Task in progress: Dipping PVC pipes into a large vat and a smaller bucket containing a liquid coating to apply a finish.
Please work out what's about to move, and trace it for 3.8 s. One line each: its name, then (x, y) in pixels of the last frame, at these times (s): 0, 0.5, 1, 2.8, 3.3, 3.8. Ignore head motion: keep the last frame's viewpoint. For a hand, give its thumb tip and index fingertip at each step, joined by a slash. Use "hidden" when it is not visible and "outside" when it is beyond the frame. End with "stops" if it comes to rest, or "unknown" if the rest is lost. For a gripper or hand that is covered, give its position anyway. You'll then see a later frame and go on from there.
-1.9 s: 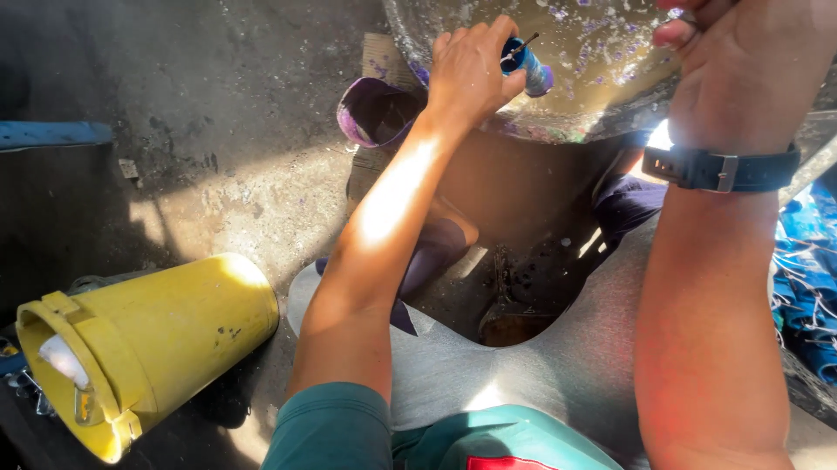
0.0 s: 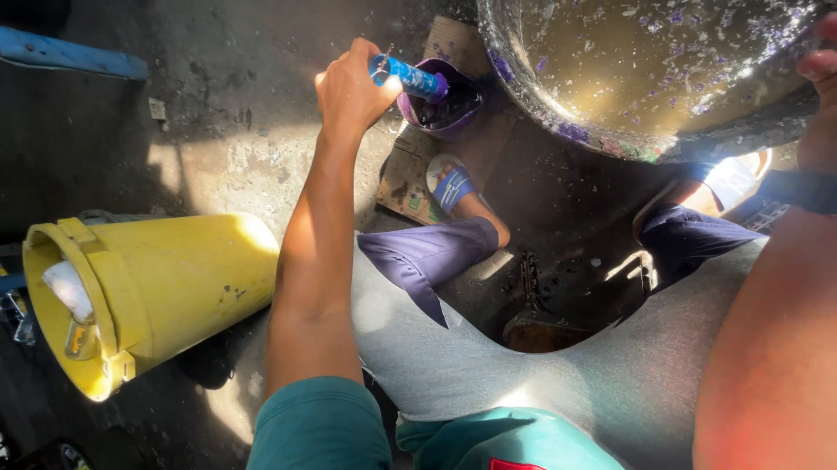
blue tube with purple tip: (409, 78) (487, 46) (656, 78) (444, 85) (422, 86) (408, 58)
left hand: (392, 82)/(376, 58) (462, 50)/(450, 16) (640, 88)/(645, 50) (441, 92)/(428, 77) (404, 84)/(388, 70) (390, 54)/(367, 32)

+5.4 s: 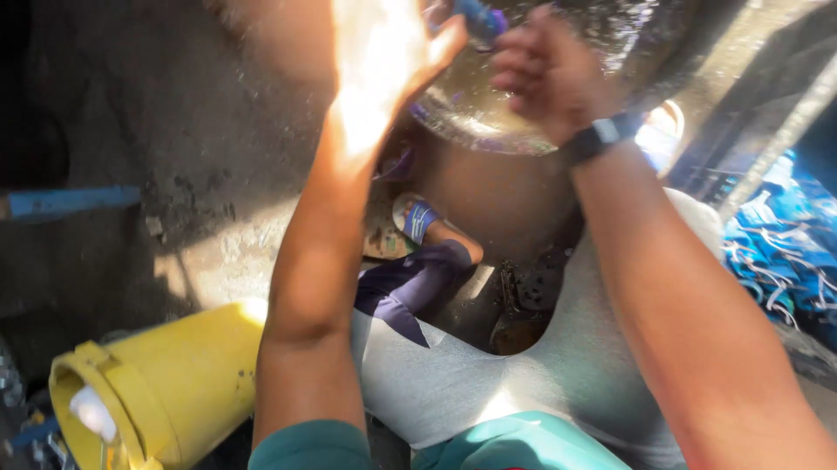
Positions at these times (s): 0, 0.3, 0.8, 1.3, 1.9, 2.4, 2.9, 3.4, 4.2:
blue tube with purple tip: (473, 17) (504, 46) outside outside (770, 162) (794, 154) (794, 154) (794, 154) hidden
left hand: (455, 18)/(432, 2) (489, 108)/(477, 77) (378, 160)/(352, 124) (392, 175)/(363, 150) (410, 168)/(380, 146) (411, 167)/(382, 146) (416, 176)/(388, 157) (426, 177)/(396, 149) (459, 148)/(364, 70)
right hand: (538, 5)/(522, 45) (492, 30)/(474, 57) outside outside (784, 115)/(787, 129) (815, 111)/(822, 136) unknown

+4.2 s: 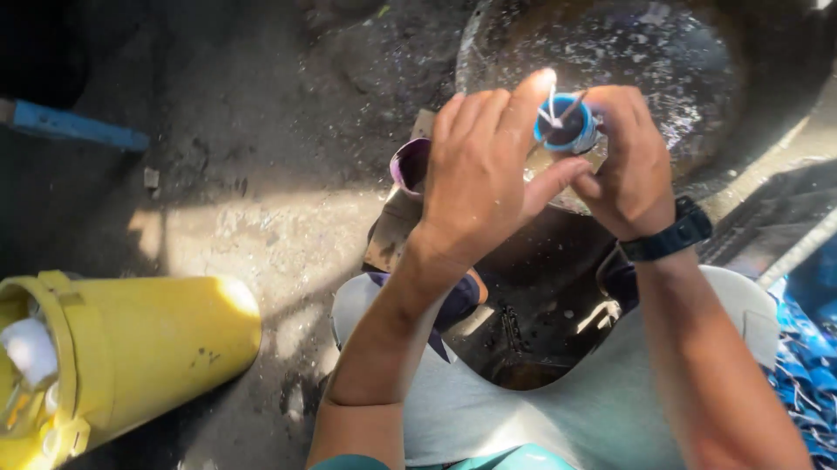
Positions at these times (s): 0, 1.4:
blue tube with white string: (566, 124) (443, 120)
left hand: (589, 169)/(545, 80) (386, 141)/(373, 117)
right hand: (567, 163)/(579, 109) (584, 123)/(593, 80)

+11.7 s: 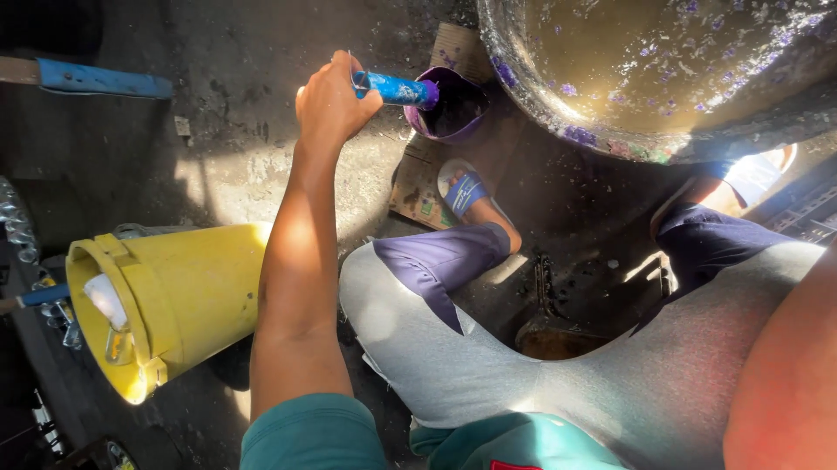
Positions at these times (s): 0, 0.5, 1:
blue tube with white string: (395, 90) (476, 55) (642, 43)
left hand: (370, 96)/(356, 78) (447, 60)/(429, 33) (622, 47)/(615, 29)

